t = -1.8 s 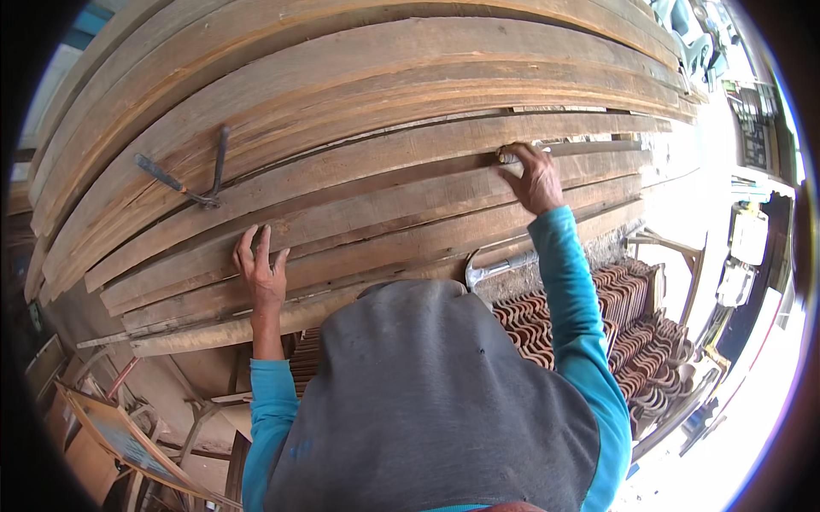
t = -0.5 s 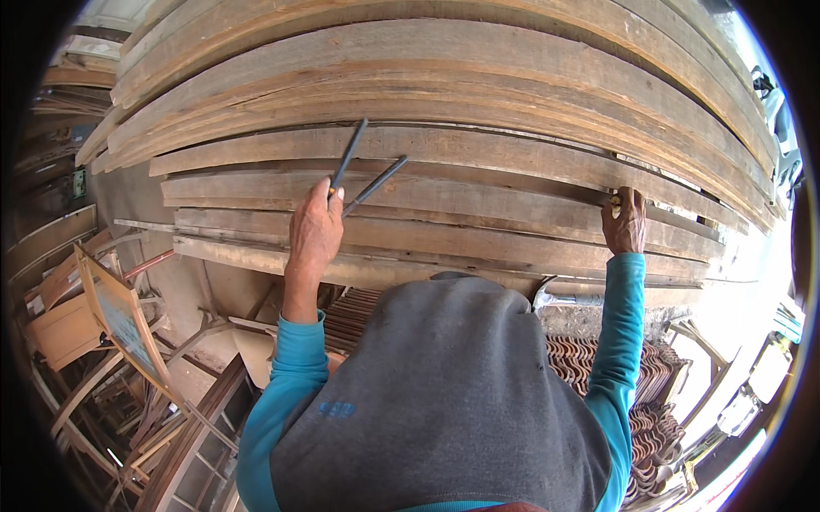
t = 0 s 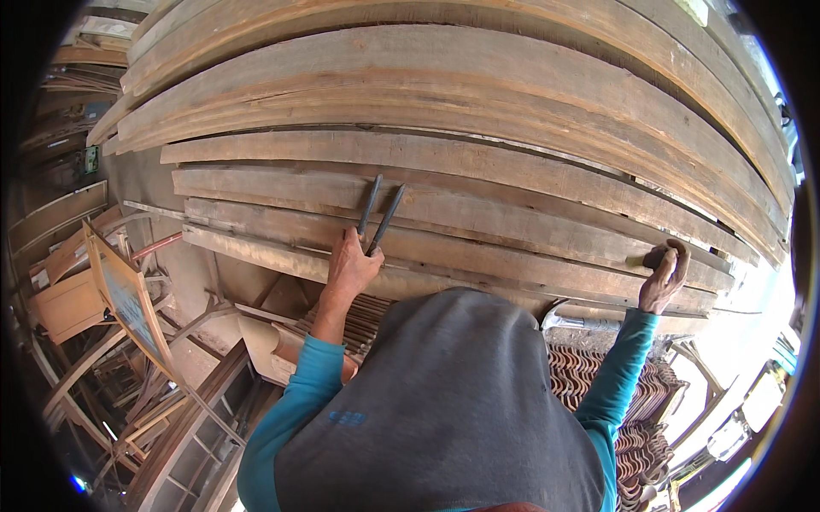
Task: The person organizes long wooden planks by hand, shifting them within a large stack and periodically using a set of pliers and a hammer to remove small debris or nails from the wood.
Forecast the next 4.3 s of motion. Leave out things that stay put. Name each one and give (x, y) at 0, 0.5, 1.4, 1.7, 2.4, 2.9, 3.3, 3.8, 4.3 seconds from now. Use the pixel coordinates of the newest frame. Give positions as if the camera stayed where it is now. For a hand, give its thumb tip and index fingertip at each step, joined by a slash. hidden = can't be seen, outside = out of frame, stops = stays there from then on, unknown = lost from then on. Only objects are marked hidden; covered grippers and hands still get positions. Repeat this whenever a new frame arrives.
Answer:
black metal pliers: (372, 230) (346, 234) (355, 192) (347, 183) (461, 226) (409, 228) (379, 229) (320, 228) (306, 259)
yellow-handled tool wrapped in black rubber: (656, 259) (609, 272) (611, 245) (616, 239) (493, 236) (411, 238) (404, 238) (348, 229) (315, 253)
long wooden plank: (448, 211) (448, 211) (474, 212) (500, 203) (393, 188) stops
long wooden plank: (461, 54) (461, 54) (461, 54) (461, 54) (461, 54) (461, 54) (421, 46) (368, 49) (375, 205)
left hand: (377, 249)/(359, 238) (369, 231)/(352, 235) (351, 207)/(346, 172) (354, 196)/(334, 173) (460, 235)/(477, 228) (442, 252)/(435, 238) (428, 243)/(417, 246) (373, 224)/(371, 232) (315, 241)/(332, 239)
right hand: (675, 250)/(667, 239) (589, 264)/(615, 237) (603, 245)/(616, 217) (596, 244)/(613, 231) (475, 232)/(485, 208) (526, 183)/(559, 144) (584, 111)/(599, 51) (582, 118)/(605, 61) (539, 261)/(560, 216)

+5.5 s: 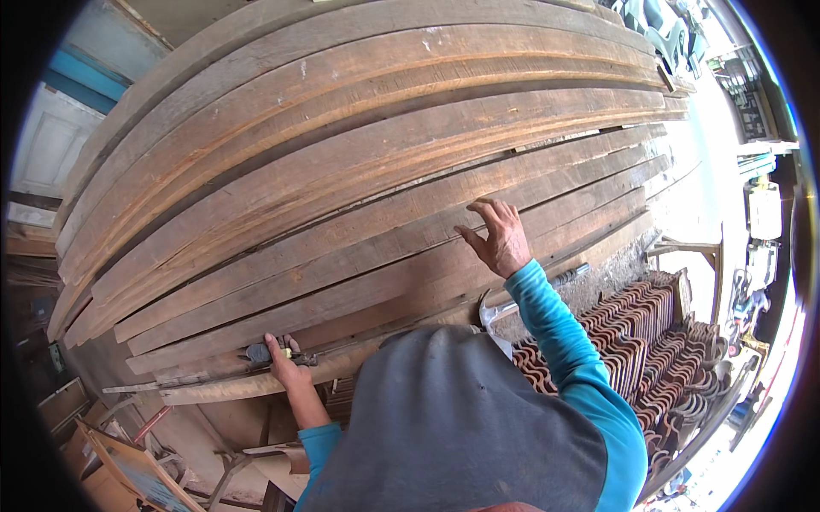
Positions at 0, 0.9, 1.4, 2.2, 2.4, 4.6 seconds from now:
black metal pliers: (272, 356) (267, 329) (241, 321) (288, 382) (296, 381) (406, 308)
yellow-handled tool wrapped in black rubber: (265, 353) (283, 331) (239, 319) (285, 381) (293, 379) (420, 318)
long wooden plank: (391, 282) (277, 318) stops
long wooden plank: (346, 143) (252, 134) (272, 190) (319, 334) (333, 338) (394, 304)
left hand: (266, 334)/(272, 334) (292, 322)/(284, 327) (246, 304)/(247, 291) (289, 363)/(288, 362) (298, 362)/(298, 362) (264, 382)/(263, 365)
right hand: (460, 229)/(470, 205) (446, 71)/(433, 31) (469, 211)/(457, 170) (481, 304)/(472, 273) (481, 301)/(471, 272) (416, 328)/(420, 308)

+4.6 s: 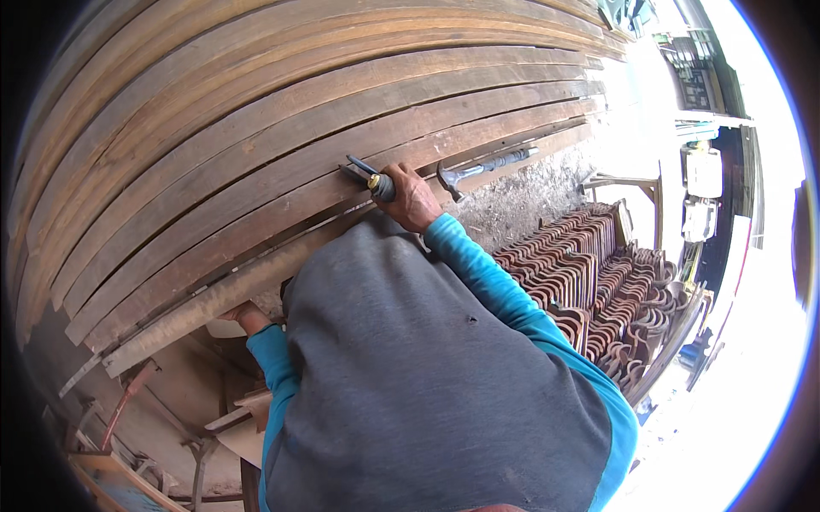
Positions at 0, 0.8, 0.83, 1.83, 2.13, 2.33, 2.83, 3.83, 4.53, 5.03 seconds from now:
black metal pliers: (369, 177) (370, 181) (372, 179) (375, 174) (380, 170) (385, 168) (370, 169) (372, 168) (388, 146) (434, 157)
yellow-handled tool wrapped in black rubber: (383, 188) (394, 187) (396, 186) (397, 183) (399, 180) (404, 180) (389, 179) (385, 193) (379, 172) (397, 152)
long wooden plank: (352, 183) (279, 221) (274, 222) (244, 241) (246, 238) (247, 229) (244, 227) (343, 176) (220, 271) (220, 271)
left hand: (205, 296)/(203, 279) (214, 305)/(216, 284) (213, 308)/(216, 286) (196, 323)/(192, 299) (197, 319)/(196, 296) (194, 318)/(193, 294) (165, 323)/(167, 329) (147, 285)/(150, 294) (390, 227)/(371, 175) (413, 201)/(399, 174)
right hand: (379, 199)/(383, 177) (380, 200)/(390, 179) (381, 199)/(392, 177) (384, 192)/(393, 167) (384, 189)/(393, 164) (387, 188)/(397, 163) (380, 186)/(385, 157) (381, 203)/(388, 181) (360, 186)/(374, 161) (387, 160)/(387, 155)

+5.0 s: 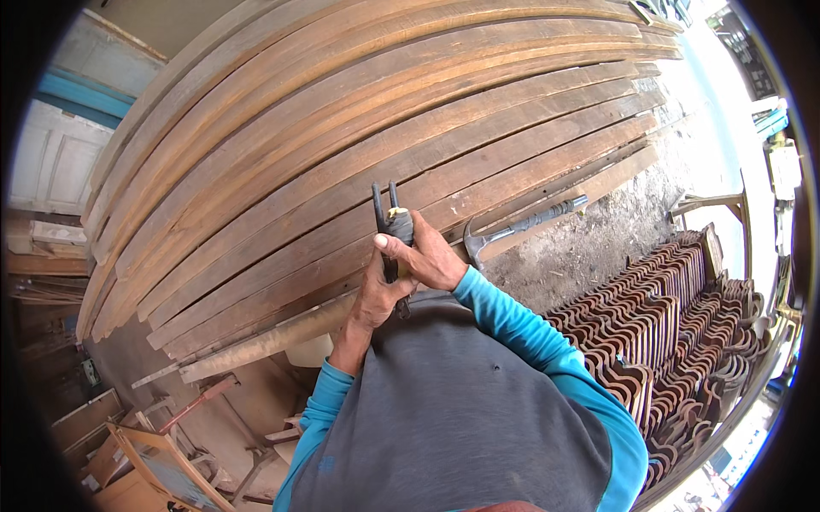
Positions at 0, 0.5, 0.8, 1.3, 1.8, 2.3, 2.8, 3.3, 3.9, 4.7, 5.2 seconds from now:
black metal pliers: (389, 243) (309, 251) (294, 270) (265, 314) (311, 437) (344, 459) (340, 455) (324, 433) stops
yellow-handled tool wrapped in black rubber: (400, 228) (304, 244) (288, 265) (269, 309) (311, 431) (347, 451) (334, 427) (334, 427) hidden hidden hidden
claw hammer: (523, 224) (525, 222) (526, 225) (466, 194) (316, 374) (343, 419) (332, 420) stops
long wooden plank: hidden hidden hidden hidden hidden hidden hidden (253, 141) (253, 141) (318, 109) (281, 131)
left hand: (414, 272)/(406, 247) (325, 258)/(327, 243) (301, 268)/(308, 271) (278, 310)/(278, 307) (321, 423)/(323, 432) (358, 442)/(355, 461) (356, 428)/(338, 447) (345, 437)/(324, 459) (293, 324)/(261, 328) (271, 320)/(261, 320) (304, 296)/(287, 294)
right hand: (378, 242)/(398, 229) (535, 234)/(527, 213) (541, 230)/(536, 217) (490, 203)/(496, 198) (336, 363)/(328, 351) (356, 415)/(341, 407) (358, 408)/(348, 402) (336, 345)/(327, 331) (438, 161)/(441, 152) (451, 73)/(424, 31) (467, 68)/(440, 35)

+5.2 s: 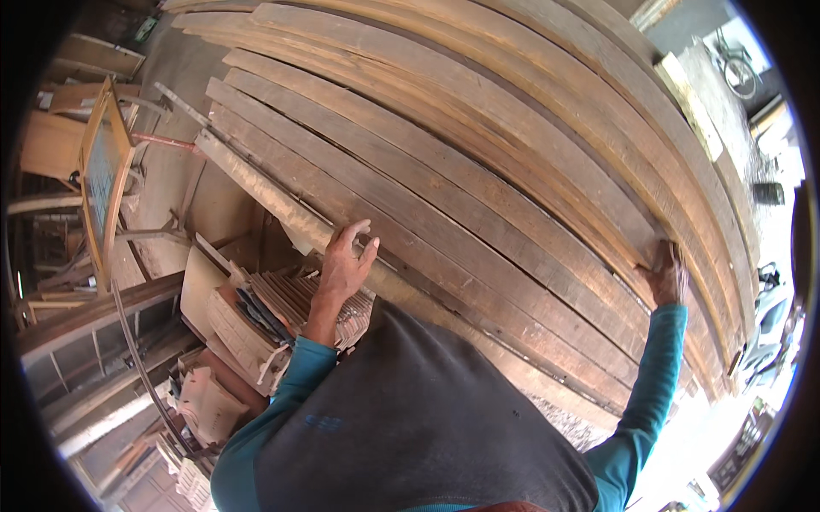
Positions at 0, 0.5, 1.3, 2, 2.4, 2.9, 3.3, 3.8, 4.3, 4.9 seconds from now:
long wooden plank: (519, 122) (501, 177) (501, 203) (525, 214) (520, 208) (498, 194) (501, 197) (526, 217) stops
long grey wooden plank: hidden hidden hidden hidden (580, 38) (580, 38) (580, 38) (580, 38) (642, 112) (610, 144)
left hand: (373, 239)/(364, 219) (477, 173)/(473, 169) (439, 165)/(443, 176) (464, 200)/(456, 188) (458, 189)/(468, 144) (452, 185)/(465, 143) (454, 189)/(469, 150) (447, 190)/(463, 150) (443, 190)/(458, 147) (492, 65)/(525, 11)
right hand: (642, 271)/(663, 237) (602, 326)/(633, 297) (580, 312)/(608, 288) (578, 281)/(598, 263) (575, 278)/(602, 253) (577, 281)/(604, 253) (584, 274)/(607, 248) (683, 187)/(717, 170) (683, 195)/(711, 181) (667, 277)/(712, 266)

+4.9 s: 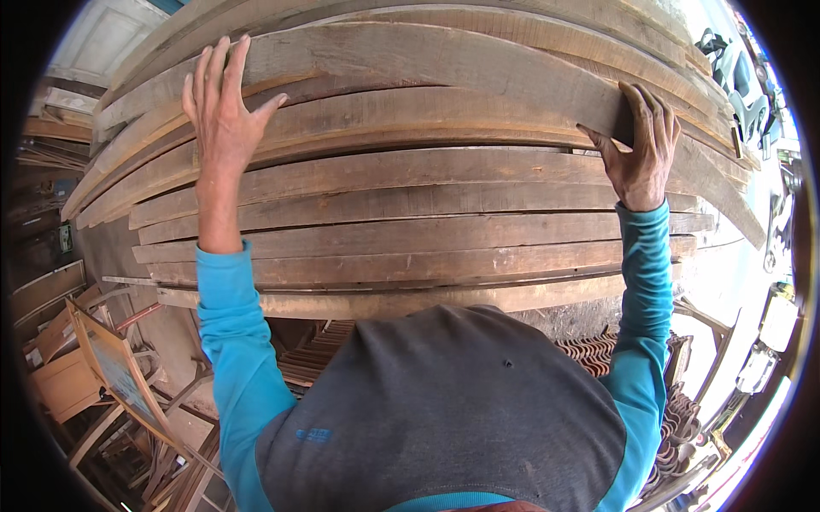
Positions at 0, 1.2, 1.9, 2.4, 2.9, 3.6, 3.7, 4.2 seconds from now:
long grey wooden plank: (429, 54) (386, 217) (396, 199) stops
long wooden plank: (346, 29) (346, 29) (346, 29) (346, 29) (346, 29) (346, 153) (341, 163) (440, 260)
short white wood block: outside outside outside outside (486, 80) (495, 82) stops
left hand: (275, 92)/(244, 40) (328, 244)/(305, 214) (310, 233)/(290, 203) (320, 225)/(295, 203) (319, 203)/(285, 178) (321, 182)/(301, 146) (320, 190)/(299, 154) (314, 295)/(300, 263)
right hand: (585, 125)/(623, 79) (542, 236)/(558, 212) (536, 214)/(555, 181) (512, 127)/(524, 83) (526, 104)/(538, 71) (530, 160)/(531, 120) (538, 167)/(541, 126) (523, 264)/(526, 234)

